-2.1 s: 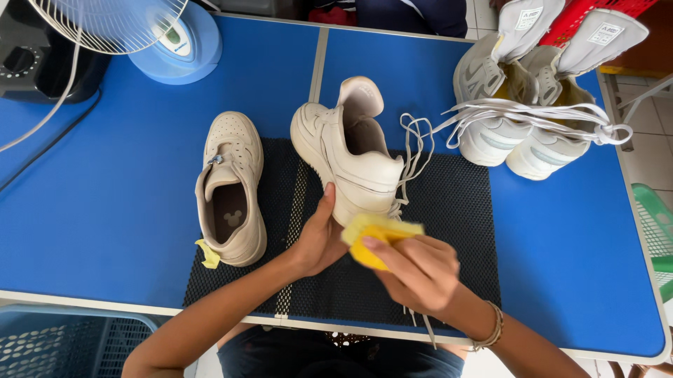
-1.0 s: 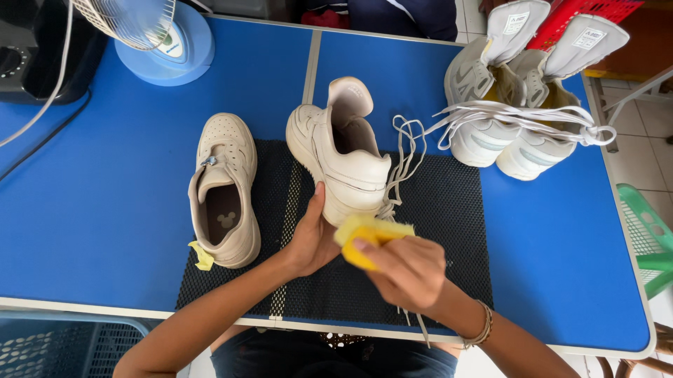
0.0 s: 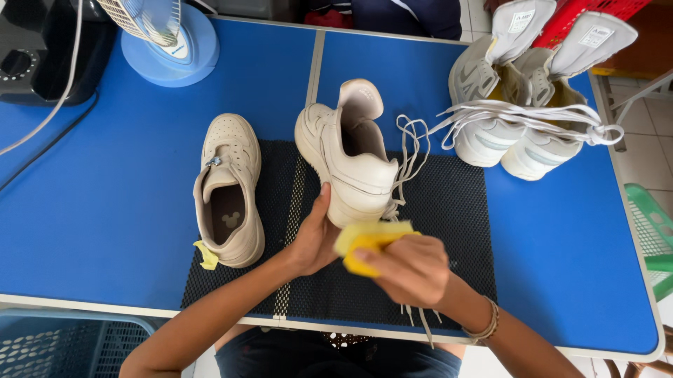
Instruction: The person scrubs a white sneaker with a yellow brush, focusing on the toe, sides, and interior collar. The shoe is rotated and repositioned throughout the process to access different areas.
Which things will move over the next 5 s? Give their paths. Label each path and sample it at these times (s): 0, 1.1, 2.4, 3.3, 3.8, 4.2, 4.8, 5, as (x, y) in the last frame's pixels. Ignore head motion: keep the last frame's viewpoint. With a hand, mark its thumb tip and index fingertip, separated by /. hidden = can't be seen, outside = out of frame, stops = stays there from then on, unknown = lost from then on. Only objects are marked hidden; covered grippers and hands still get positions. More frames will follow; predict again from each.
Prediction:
white low-top sneaker: (346, 160) (376, 179) (390, 169) (388, 165) (385, 164) stops
yellow scrub brush: (370, 247) (450, 159) (393, 218) (393, 219) (371, 236) (362, 244) (359, 246) (403, 221)
left hand: (327, 185)/(364, 175) (320, 174)/(351, 168) (360, 211)/(356, 174) (353, 197)/(356, 167) (348, 193)/(355, 166) (344, 189)/(352, 164) stops
right hand: (370, 260)/(354, 253) (404, 187)/(432, 149) (395, 224)/(399, 217) (390, 230)/(397, 217) (375, 253)/(366, 241) (359, 258)/(358, 246) (359, 261)/(352, 249) (393, 234)/(416, 218)

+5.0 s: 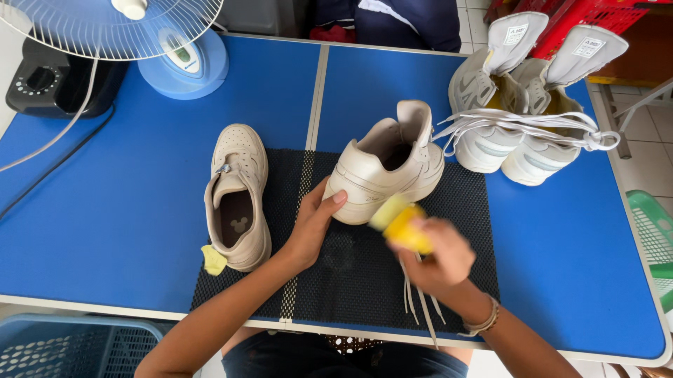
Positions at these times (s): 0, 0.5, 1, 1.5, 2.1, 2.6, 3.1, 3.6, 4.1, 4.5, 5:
white low-top sneaker: (385, 169) (382, 164) (384, 163) (383, 162) (387, 165) (371, 161) (372, 163) (390, 182) (383, 177) (378, 174) (378, 172)
yellow scrub brush: (405, 225) (381, 226) (367, 236) (357, 250) (377, 227) (430, 175) (423, 185) (384, 212) (413, 198) (454, 179) (467, 163)
left hand: (346, 192)/(352, 170) (338, 184)/(345, 164) (338, 183)/(347, 165) (337, 180)/(346, 163) (344, 189)/(344, 167) (358, 193)/(322, 160) (363, 203)/(331, 163) (368, 207)/(347, 170) (367, 204)/(347, 170) (360, 195)/(339, 168) (355, 188)/(336, 169)
right hand: (396, 237)/(417, 221) (375, 242)/(387, 226) (367, 255)/(370, 232) (364, 264)/(352, 250) (370, 245)/(384, 218) (423, 174)/(438, 145) (413, 190)/(431, 161) (382, 228)/(378, 219) (404, 202)/(405, 189) (447, 167)/(452, 152) (462, 159)/(463, 151)

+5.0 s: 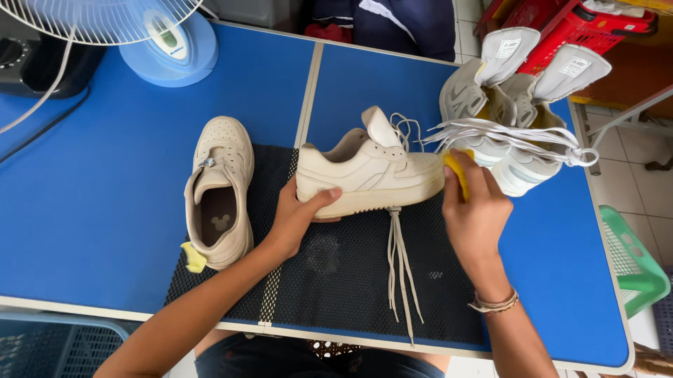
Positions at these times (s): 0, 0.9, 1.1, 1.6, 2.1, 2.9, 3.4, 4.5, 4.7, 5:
white low-top sneaker: (368, 175) (375, 184) (372, 182) (367, 179) (364, 172) (366, 172) (367, 174) (372, 217) (370, 217) (365, 219)
yellow scrub brush: (457, 171) (396, 202) (448, 181) (440, 182) (391, 195) (442, 179) (457, 175) (414, 180) (409, 182) (411, 189)
left hand: (344, 190)/(325, 169) (353, 212)/(334, 178) (351, 204)/(330, 171) (347, 198)/(326, 169) (337, 185)/(322, 177) (341, 185)/(325, 177) (349, 210)/(320, 173) (365, 268)/(340, 249) (370, 239)/(350, 207) (356, 216)/(365, 204)
right hand: (452, 167)/(454, 159) (390, 216)/(388, 203) (444, 177)/(448, 163) (433, 178)/(438, 164) (384, 206)/(384, 194) (430, 176)/(433, 164) (459, 169)/(443, 159) (405, 198)/(393, 192) (399, 201)/(391, 196) (403, 197)/(407, 176)

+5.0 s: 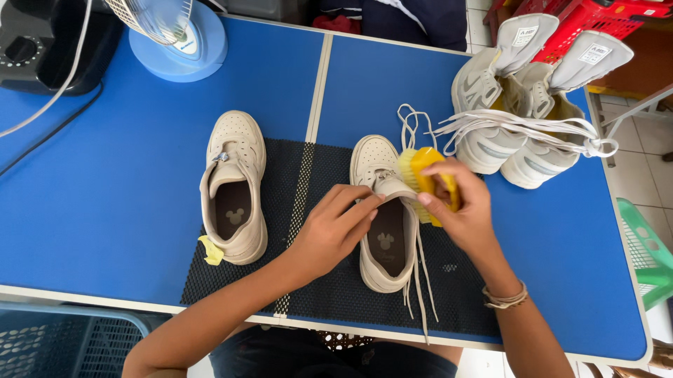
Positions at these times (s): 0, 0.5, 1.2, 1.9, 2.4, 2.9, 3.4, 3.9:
yellow scrub brush: (427, 183) (428, 184) (434, 194) (419, 156) (405, 168) (415, 143) (404, 162) (388, 170)
left hand: (373, 211)/(382, 199) (378, 185)/(383, 173) (395, 150)/(390, 165) (398, 137)/(397, 149) (384, 127)/(389, 164) (390, 183)/(398, 150) (381, 160)/(365, 177) (378, 160)/(373, 175)
right hand: (419, 191)/(424, 170) (417, 185)/(426, 165) (422, 205)/(438, 180) (413, 172)/(416, 154) (395, 184)/(393, 168) (406, 154)/(409, 132) (394, 175)/(393, 162) (380, 183)/(381, 166)

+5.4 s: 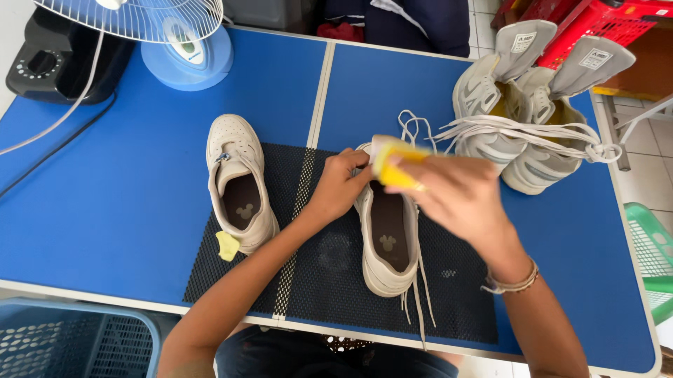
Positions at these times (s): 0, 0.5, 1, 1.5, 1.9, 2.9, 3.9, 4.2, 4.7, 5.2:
yellow scrub brush: (400, 165) (388, 176) (423, 144) (419, 148) (401, 157) (418, 133) (385, 165) (405, 152) (452, 130) (451, 182)
left hand: (374, 165)/(366, 180) (367, 164)/(361, 181) (373, 156)/(378, 162) (379, 156)/(381, 158) (379, 157)/(381, 158) (380, 168)/(370, 179) (376, 165)/(370, 183) (373, 161)/(369, 179) (378, 164)/(370, 184) (411, 214)/(419, 155)
right hand: (395, 180)/(397, 165) (379, 187)/(376, 171) (410, 159)/(409, 142) (408, 163)/(405, 151) (394, 167)/(392, 160) (411, 144)/(420, 122) (382, 175)/(381, 162) (410, 164)/(402, 152) (444, 139)/(446, 116) (436, 176)/(438, 148)

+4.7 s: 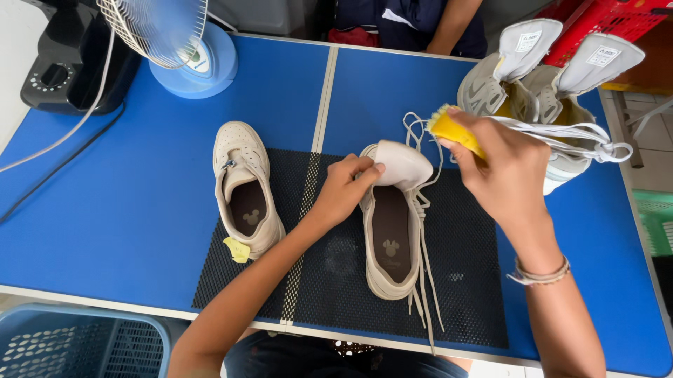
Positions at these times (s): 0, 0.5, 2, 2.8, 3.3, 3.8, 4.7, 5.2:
white low-top sneaker: (392, 220) (390, 221) (376, 236) (381, 249) (375, 254) (381, 253) (382, 241) (381, 242)
yellow scrub brush: (454, 131) (453, 184) (437, 202) (419, 226) (413, 226) (407, 244) (430, 200) (429, 199)
left hand: (381, 166)/(373, 186) (414, 216)/(421, 157) (401, 191)/(358, 172) (397, 282)/(400, 214) (387, 285)/(387, 271) (387, 249)/(382, 259) (399, 256)/(386, 241) (397, 261)/(382, 245)
right hand: (446, 140)/(448, 117) (438, 178)/(440, 150) (434, 216)/(428, 200) (418, 238)/(405, 225) (408, 242)/(395, 219) (413, 252)/(394, 240) (425, 214)/(417, 196) (425, 211)/(416, 196)

